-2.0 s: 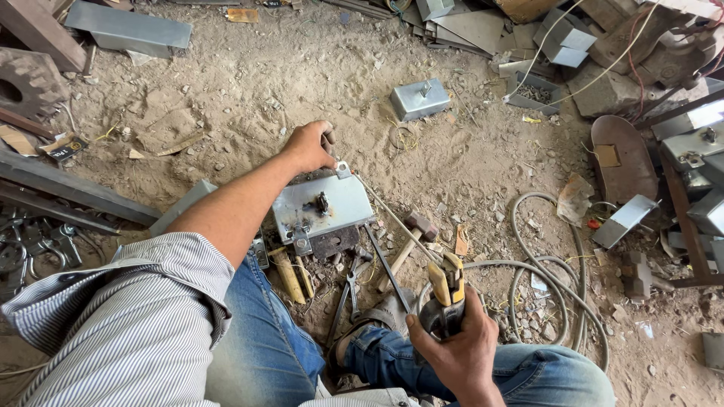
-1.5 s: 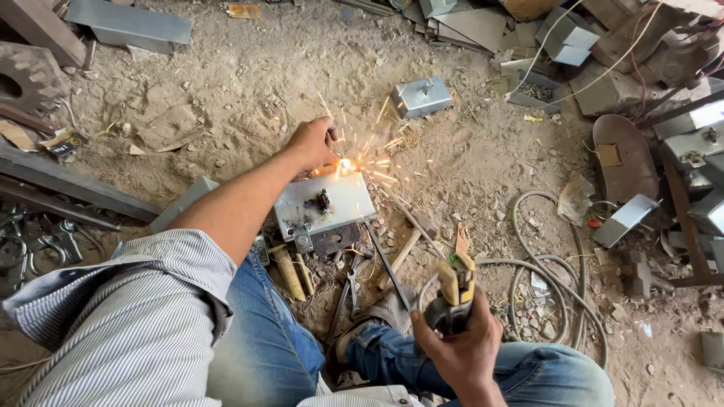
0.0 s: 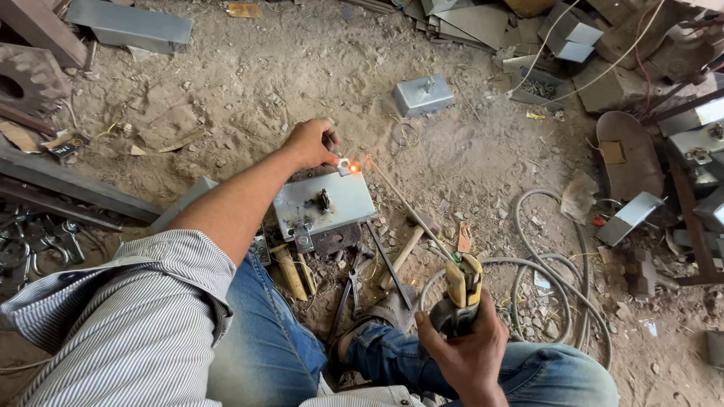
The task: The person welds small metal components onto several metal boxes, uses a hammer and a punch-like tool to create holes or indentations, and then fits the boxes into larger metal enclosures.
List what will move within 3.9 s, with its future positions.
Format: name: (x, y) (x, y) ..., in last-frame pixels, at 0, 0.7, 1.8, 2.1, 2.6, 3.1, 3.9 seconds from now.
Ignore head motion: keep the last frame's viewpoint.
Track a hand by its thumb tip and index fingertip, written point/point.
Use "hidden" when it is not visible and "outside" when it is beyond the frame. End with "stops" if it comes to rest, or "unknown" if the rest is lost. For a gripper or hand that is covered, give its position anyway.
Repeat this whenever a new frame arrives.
yellow and black welding electrode holder: (462, 295) (448, 297) (477, 287) (441, 299) (426, 306) stops
left hand: (335, 163)/(333, 145) (327, 159)/(337, 143) (361, 172)/(364, 166) (452, 362)/(460, 319) (452, 355)/(454, 327) (450, 351)/(449, 323) (448, 352)/(447, 315)
right hand: (421, 312)/(452, 291) (416, 316)/(443, 297) (436, 302)/(466, 284) (415, 315)/(446, 288) (406, 330)/(433, 292) (402, 327)/(428, 287) (405, 327)/(426, 288)

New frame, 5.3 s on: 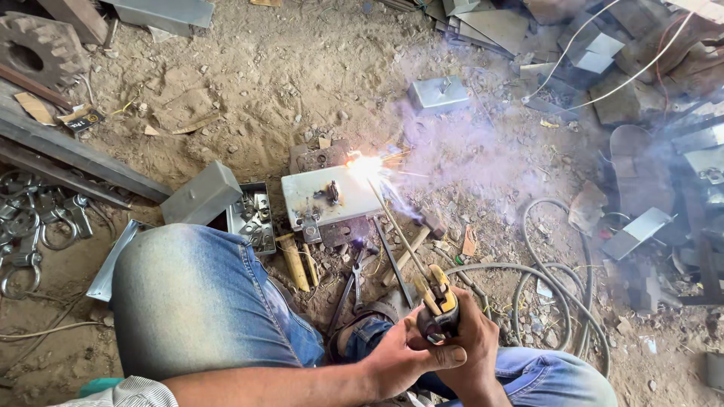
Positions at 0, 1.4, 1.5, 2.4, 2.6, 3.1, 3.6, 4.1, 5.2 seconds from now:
yellow and black welding electrode holder: (439, 305) (444, 308) (445, 305) (442, 294) (442, 292) (441, 291) (441, 291) (443, 294) (440, 289)
left hand: (458, 356)/(457, 318) (461, 357)/(456, 321) (461, 355)/(457, 320) (460, 342)/(460, 315) (461, 341)/(459, 311) (461, 341)/(460, 310) (458, 339)/(457, 309) (463, 345)/(461, 312) (455, 335)/(457, 304)
right hand: (417, 328)/(445, 292) (426, 322)/(451, 291) (424, 323)/(452, 290) (422, 313)/(447, 286) (419, 313)/(446, 285) (416, 316)/(445, 287) (416, 313)/(446, 282) (419, 313)/(448, 290) (413, 311)/(441, 288)

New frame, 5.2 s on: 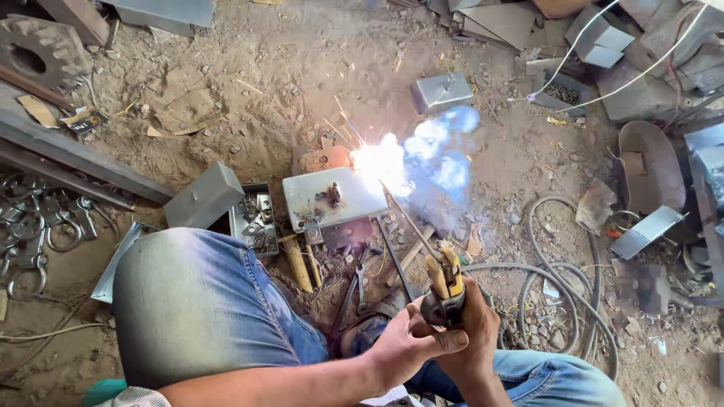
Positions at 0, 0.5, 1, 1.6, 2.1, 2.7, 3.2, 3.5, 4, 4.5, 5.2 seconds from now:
yellow and black welding electrode holder: (445, 291) (454, 294) (498, 281) (475, 289) (468, 288) (461, 287) (469, 278) stops
left hand: (460, 338)/(462, 307) (465, 345)/(463, 313) (462, 331)/(452, 302) (467, 351)/(460, 324) outside outside (325, 397)/(319, 368) (337, 398)/(334, 369) (313, 371)/(312, 336) (309, 371)/(308, 340) (319, 369)/(319, 340)
right hand: (417, 312)/(446, 289) (425, 310)/(456, 289) (468, 287)/(487, 274) (477, 275)/(472, 278) (480, 275)/(469, 279) (465, 272)/(478, 270) (416, 254)/(433, 237) (445, 248)/(446, 235) (631, 351)/(641, 331) (435, 291)/(436, 236) (405, 236)/(406, 223)

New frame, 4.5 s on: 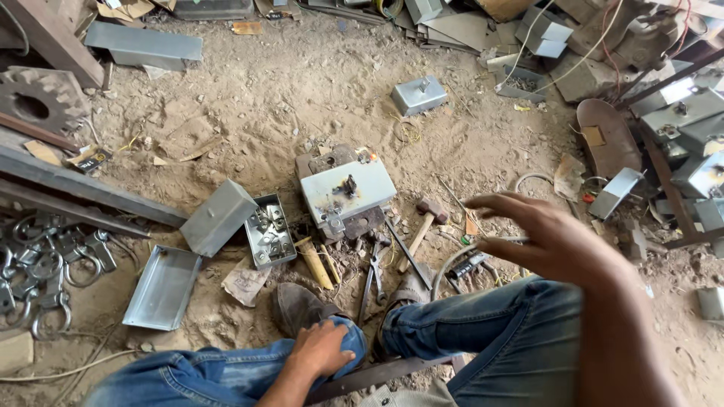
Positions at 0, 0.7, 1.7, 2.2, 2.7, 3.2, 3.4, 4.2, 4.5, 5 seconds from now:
grey metal box with welded tabs: (347, 191) (347, 191) (347, 191) (347, 191) (347, 191) (347, 191) (343, 198) (309, 210) (277, 239) (382, 204)
left hand: (352, 358)/(343, 332) (362, 354)/(355, 329) (340, 355)/(336, 331) (348, 345)/(341, 321) (340, 347)/(333, 325) (342, 345)/(334, 325) (342, 346)/(335, 325) (344, 346)/(338, 324) (348, 342)/(341, 319) (339, 347)/(335, 321)
right hand: (476, 244)/(466, 202) (425, 217)/(422, 208) (423, 201)/(414, 207) (424, 197)/(403, 209) (402, 177)/(379, 188) (397, 173)/(374, 187) (391, 181)/(377, 188) (324, 202)/(319, 191) (280, 220)/(273, 205) (414, 178)/(403, 162)

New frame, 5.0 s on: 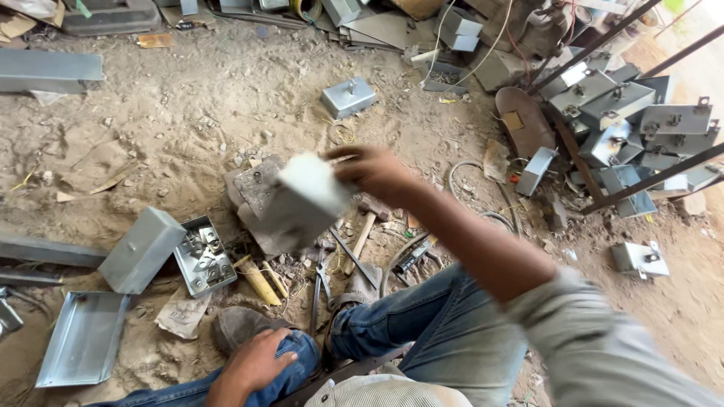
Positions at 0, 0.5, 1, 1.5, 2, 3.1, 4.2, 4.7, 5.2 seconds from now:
grey metal box with welded tabs: (303, 203) (679, 103) (627, 117) stops
grey metal box with shackle: (348, 97) (348, 97) (348, 97) (348, 97) (348, 97) (344, 91) (272, 172) (278, 204) (277, 206)
left hand: (295, 357)/(289, 332) (294, 360)/(289, 337) (254, 346)/(246, 325) outside/(28, 397) outside outside outside (182, 356)/(165, 334) (404, 372)/(371, 294)
right hand: (342, 174)/(331, 160) (596, 186)/(597, 182) (486, 234)/(475, 222) (458, 218)/(449, 206) (388, 132)/(382, 130) (347, 89)/(352, 69) (299, 144)/(296, 133) (295, 176)/(292, 166) (300, 189)/(309, 151)

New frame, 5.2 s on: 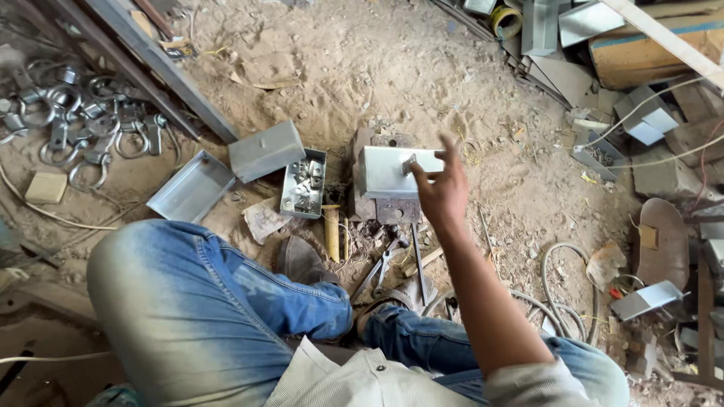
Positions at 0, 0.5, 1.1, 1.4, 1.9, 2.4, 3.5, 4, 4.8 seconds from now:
grey metal box with shackle: (400, 173) (415, 173) (415, 173) (415, 173) (393, 170) (404, 172) (451, 235) (481, 254) (472, 265)
left hand: (464, 348)/(457, 279) (492, 351)/(485, 284) (498, 402)/(517, 344) (397, 186)/(384, 172) (358, 144)/(354, 157) (366, 139)/(368, 155) (486, 236)/(475, 186) (423, 218)/(440, 156) (400, 283)/(429, 268)
right hand: (417, 171)/(442, 143) (538, 262)/(573, 241) (515, 253)/(541, 233) (512, 260)/(536, 237) (500, 268)/(522, 246) (489, 271)/(510, 247) (467, 263)/(471, 241) (498, 294)/(510, 249) (515, 283)/(492, 260)

